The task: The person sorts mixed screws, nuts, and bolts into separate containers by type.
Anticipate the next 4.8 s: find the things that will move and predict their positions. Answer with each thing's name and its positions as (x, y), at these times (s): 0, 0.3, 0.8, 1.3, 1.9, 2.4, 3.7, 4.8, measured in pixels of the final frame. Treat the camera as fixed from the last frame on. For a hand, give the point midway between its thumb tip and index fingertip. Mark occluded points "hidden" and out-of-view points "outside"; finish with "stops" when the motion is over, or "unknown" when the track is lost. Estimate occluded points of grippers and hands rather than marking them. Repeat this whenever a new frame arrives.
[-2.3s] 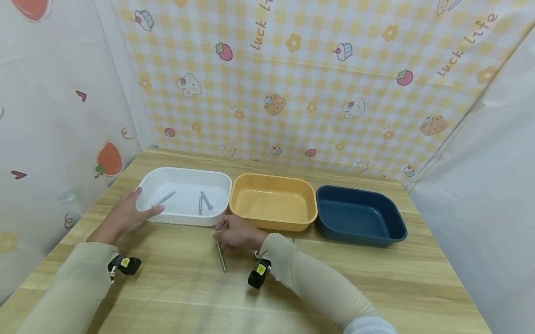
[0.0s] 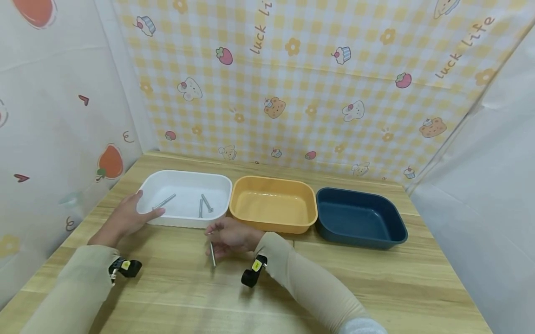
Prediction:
long silver bolt: (212, 252) (217, 243) (210, 233) (206, 217) (205, 205) (203, 199) (198, 203) (173, 198)
right hand: (201, 239) (197, 237) (194, 225) (193, 212) (193, 203) (197, 196) (198, 186) (201, 183)

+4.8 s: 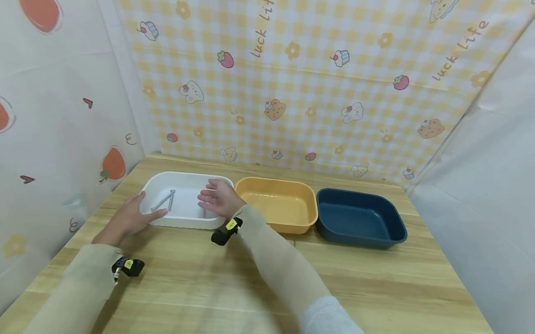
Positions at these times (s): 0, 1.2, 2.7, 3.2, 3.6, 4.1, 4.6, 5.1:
large silver hex nut: hidden (261, 255) (261, 253) (259, 243) (262, 228) (264, 212) (266, 203) hidden
left hand: (149, 201) (214, 199) (243, 221) stops
right hand: (202, 184) (246, 205) (252, 259) (250, 248) (254, 231) (256, 215) (260, 206) (265, 204)

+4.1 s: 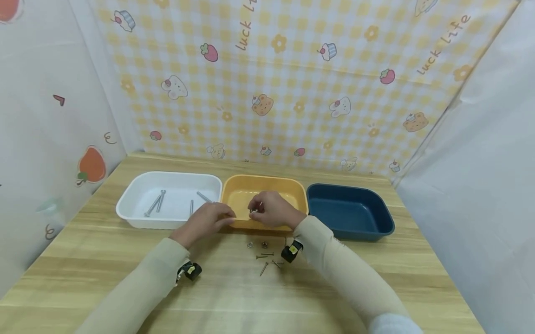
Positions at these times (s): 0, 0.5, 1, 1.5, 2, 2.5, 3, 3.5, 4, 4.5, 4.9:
large silver hex nut: (253, 212) (255, 202) hidden hidden hidden (272, 203) stops
right hand: (245, 215) (249, 205) (254, 203) (263, 206) (266, 207) (264, 196) (263, 190) (265, 200) (262, 231) (260, 242) (257, 244)

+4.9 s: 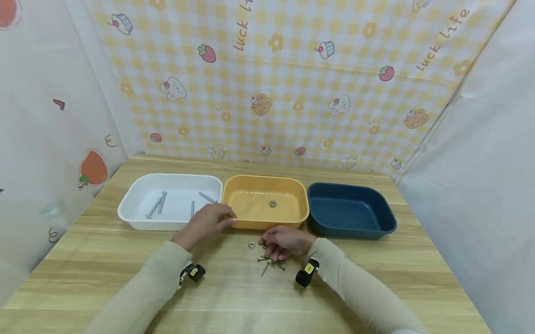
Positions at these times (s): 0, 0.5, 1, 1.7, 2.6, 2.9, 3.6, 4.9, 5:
silver hex nut: (264, 245) (266, 244) (268, 243) hidden (265, 238) (267, 228) (265, 205) (272, 198) (273, 200)
right hand: (258, 243) (259, 248) (260, 251) (263, 246) (260, 239) (260, 228) (262, 203) (268, 193) (267, 194)

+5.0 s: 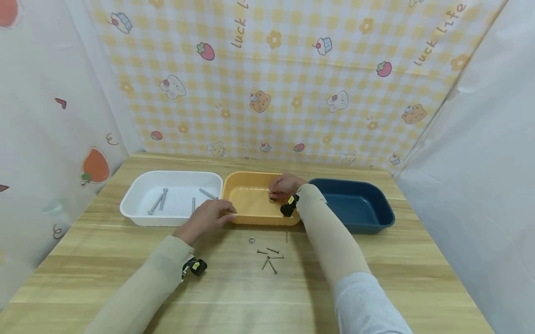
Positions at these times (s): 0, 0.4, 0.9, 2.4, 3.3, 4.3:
right hand: (267, 190) (269, 192) (270, 192) (257, 206) (245, 242) (248, 245)

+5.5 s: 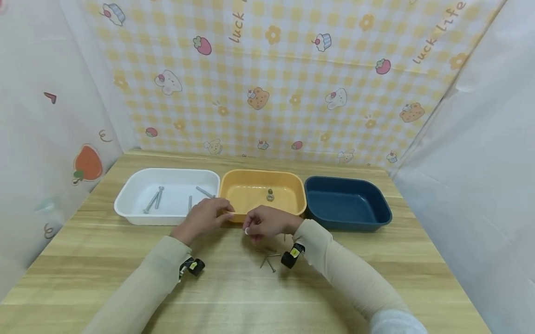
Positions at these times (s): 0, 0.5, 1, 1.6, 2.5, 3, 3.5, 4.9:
silver hex nut: (247, 230) (249, 217) (253, 204) (258, 195) (263, 192) (261, 198) stops
right hand: (242, 234) (244, 218) (248, 205) (253, 194) (258, 192) (258, 198) (258, 198) (370, 178)

